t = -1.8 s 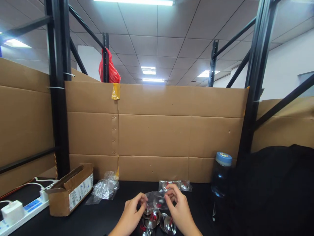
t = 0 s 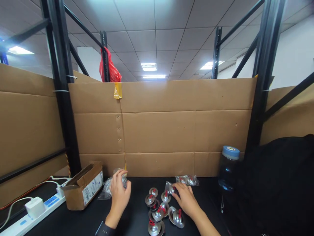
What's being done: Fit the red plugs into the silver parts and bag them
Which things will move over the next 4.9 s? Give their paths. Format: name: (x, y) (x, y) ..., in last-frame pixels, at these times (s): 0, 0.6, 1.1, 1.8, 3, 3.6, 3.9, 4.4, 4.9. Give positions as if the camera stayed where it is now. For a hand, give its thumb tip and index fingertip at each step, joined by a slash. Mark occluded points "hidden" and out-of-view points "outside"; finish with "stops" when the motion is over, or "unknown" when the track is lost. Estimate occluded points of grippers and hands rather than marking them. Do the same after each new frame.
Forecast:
small clear plastic bag: (170, 188) (172, 193) (158, 197) (167, 191) (159, 199) (155, 191) (122, 177) (122, 184) hidden
small clear plastic bag: (182, 180) (182, 180) (182, 180) (182, 180) (182, 180) (182, 180) (182, 180) (182, 180) (178, 196)
left hand: (127, 180)/(127, 172) (142, 189)/(146, 186) (159, 201)/(159, 192) (155, 213)/(161, 203) (153, 200)/(158, 191) (150, 191)/(152, 180) (122, 178)/(122, 171) (121, 180)/(122, 172) (135, 185)/(139, 178)
right hand: (175, 193)/(171, 187) (181, 195)/(173, 189) (164, 198)/(160, 193) (174, 186)/(172, 187) (167, 194)/(167, 191) (175, 186)/(172, 186) (184, 194)/(179, 182) (182, 192)/(178, 181) (186, 205)/(173, 189)

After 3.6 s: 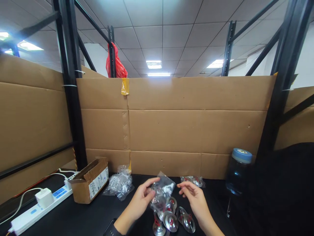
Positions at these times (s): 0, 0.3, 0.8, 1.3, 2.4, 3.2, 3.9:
small clear plastic bag: (161, 191) (127, 174) (127, 181) hidden hidden hidden hidden
small clear plastic bag: (187, 180) (187, 180) (187, 180) (184, 198) (171, 199) (169, 205) (166, 199)
left hand: (156, 190)/(157, 179) (127, 175)/(127, 168) (126, 177)/(127, 169) (140, 183)/(144, 176) (155, 196)/(158, 194) (164, 202)/(166, 195) (161, 194)/(163, 194)
right hand: (182, 187)/(179, 187) (189, 196)/(184, 183) (188, 194)/(183, 182) (192, 207)/(178, 189) (176, 192)/(172, 185) (171, 198)/(174, 204) (171, 203)/(169, 197)

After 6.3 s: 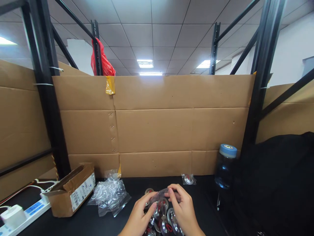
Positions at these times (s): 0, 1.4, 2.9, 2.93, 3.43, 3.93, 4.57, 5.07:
small clear plastic bag: (159, 196) (114, 184) hidden hidden hidden hidden hidden hidden
small clear plastic bag: (188, 180) (187, 179) (161, 212) (161, 212) (161, 202) (168, 192) (116, 178) hidden
left hand: (156, 205)/(159, 194) (111, 181)/(109, 172) (159, 209)/(159, 207) (159, 209)/(159, 207) (155, 213)/(159, 207) (156, 216)/(159, 201) (113, 181)/(112, 172) (131, 185)/(133, 177)
right hand: (169, 190)/(166, 191) (183, 190)/(181, 180) (156, 225)/(155, 212) (156, 224)/(155, 211) (166, 195)/(164, 191) (177, 186)/(175, 181) (169, 235)/(162, 214) (173, 227)/(168, 214)

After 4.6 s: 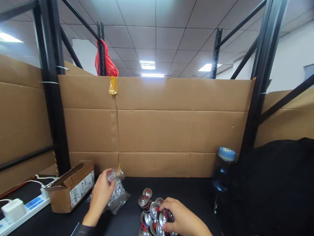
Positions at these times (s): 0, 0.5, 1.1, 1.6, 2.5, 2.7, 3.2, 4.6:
round silver disc: (165, 217) (171, 217) (163, 201) (157, 203) (156, 205) (156, 208) (175, 189) hidden
left hand: (112, 179)/(112, 170) (130, 184)/(132, 176) (151, 202)/(154, 199) (155, 207)/(156, 207) (155, 209)/(157, 209) (153, 212)/(155, 214) (149, 202)/(149, 208) (134, 196)/(135, 199)
right hand: (165, 234)/(159, 214) (170, 227)/(165, 214) (167, 210)/(160, 194) (161, 216)/(156, 196) (159, 216)/(157, 195) (159, 221)/(155, 198) (172, 194)/(171, 184) (176, 223)/(172, 214)

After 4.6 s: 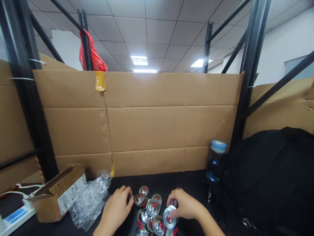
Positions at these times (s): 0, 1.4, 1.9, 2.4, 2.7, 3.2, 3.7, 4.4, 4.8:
round silver disc: (170, 216) (161, 198) (152, 202) (152, 206) (150, 208) (161, 199) (179, 191) (179, 194) (182, 193)
left hand: (130, 196)/(131, 198) (151, 206)/(151, 211) (154, 206)/(152, 208) (154, 209)/(150, 210) (149, 213)/(148, 213) (138, 201)/(141, 204) (129, 205)/(132, 206) (130, 208)/(134, 205) (127, 207)/(131, 206)
right hand: (172, 217)/(168, 209) (162, 194)/(165, 195) (149, 216)/(156, 209) (149, 217)/(154, 209) (149, 218)/(152, 209) (159, 209)/(158, 199) (180, 200)/(178, 191) (183, 200)/(176, 194) (185, 198)/(178, 192)

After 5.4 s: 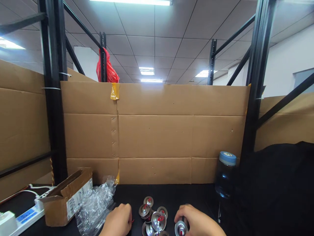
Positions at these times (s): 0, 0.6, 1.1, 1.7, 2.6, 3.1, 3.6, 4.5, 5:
round silver disc: (181, 228) (163, 216) (157, 220) (157, 223) (189, 208) (188, 208) (187, 208) (191, 211) (191, 211)
round silver disc: (158, 221) (158, 221) (158, 221) (158, 221) (158, 221) (158, 221) (155, 228) (157, 216) (156, 215)
left hand: (125, 222)/(129, 221) (157, 219)/(161, 217) (155, 219)/(159, 219) (154, 219)/(154, 224) (132, 215)/(131, 221) (150, 234)/(159, 221) (158, 234)/(163, 225) (159, 212)/(156, 200) (158, 218)/(156, 200)
right hand: outside/(176, 225) (157, 225)/(155, 210) (157, 221)/(157, 209) outside/(149, 213) (193, 217)/(188, 205) (192, 219)/(186, 207) (188, 214)/(183, 204) (161, 229)/(153, 207) (158, 233)/(152, 207)

